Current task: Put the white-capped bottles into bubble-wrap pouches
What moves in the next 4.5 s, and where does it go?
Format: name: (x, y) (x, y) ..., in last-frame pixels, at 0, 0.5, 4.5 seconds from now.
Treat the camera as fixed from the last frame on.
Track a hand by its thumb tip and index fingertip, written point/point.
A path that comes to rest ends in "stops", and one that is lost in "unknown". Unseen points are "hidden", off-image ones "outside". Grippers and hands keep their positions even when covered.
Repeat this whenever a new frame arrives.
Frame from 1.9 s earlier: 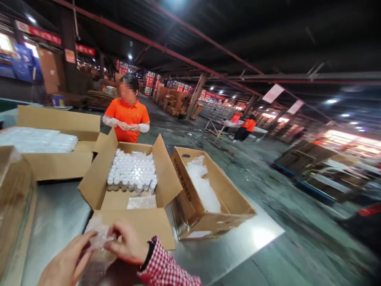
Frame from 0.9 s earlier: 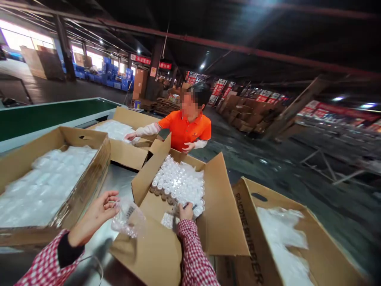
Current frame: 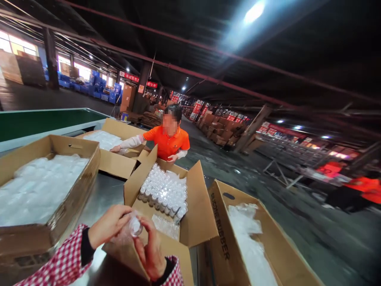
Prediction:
clear bubble-wrap pouch: (125, 232) (124, 258) hidden
left hand: (133, 211)/(136, 219) (134, 222)/(136, 230) unknown
right hand: (138, 238)/(140, 222) (129, 242)/(125, 229) unknown

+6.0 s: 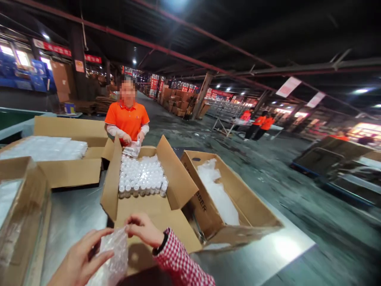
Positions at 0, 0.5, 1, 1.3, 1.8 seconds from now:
clear bubble-wrap pouch: (111, 257) (104, 241) (97, 226) (102, 227) (98, 272)
white-capped bottle: hidden (165, 184) (161, 182) (108, 213) hidden
right hand: (121, 230)/(121, 231) (161, 180)/(162, 181) (158, 179)/(161, 177) (130, 209)/(128, 197) (94, 257)/(82, 259)

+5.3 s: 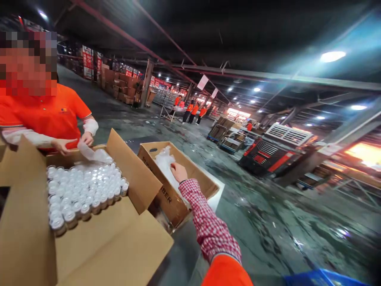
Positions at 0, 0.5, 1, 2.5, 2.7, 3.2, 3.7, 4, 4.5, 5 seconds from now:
clear bubble-wrap pouch: hidden hidden (146, 212) outside outside outside outside outside outside outside
white-capped bottle: hidden hidden hidden hidden hidden hidden hidden (106, 199) (86, 258) outside

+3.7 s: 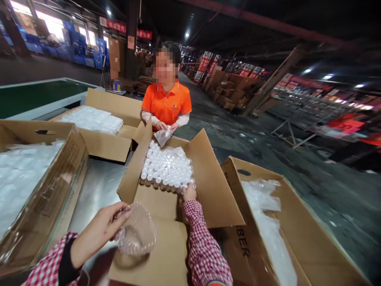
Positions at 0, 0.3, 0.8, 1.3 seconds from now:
clear bubble-wrap pouch: (136, 230) (142, 226) (131, 253) (126, 252)
white-capped bottle: hidden (186, 187) (159, 215) (124, 252)
left hand: (133, 213)/(132, 218) (137, 208)/(138, 212) (136, 222)/(130, 238) (126, 239)/(129, 238)

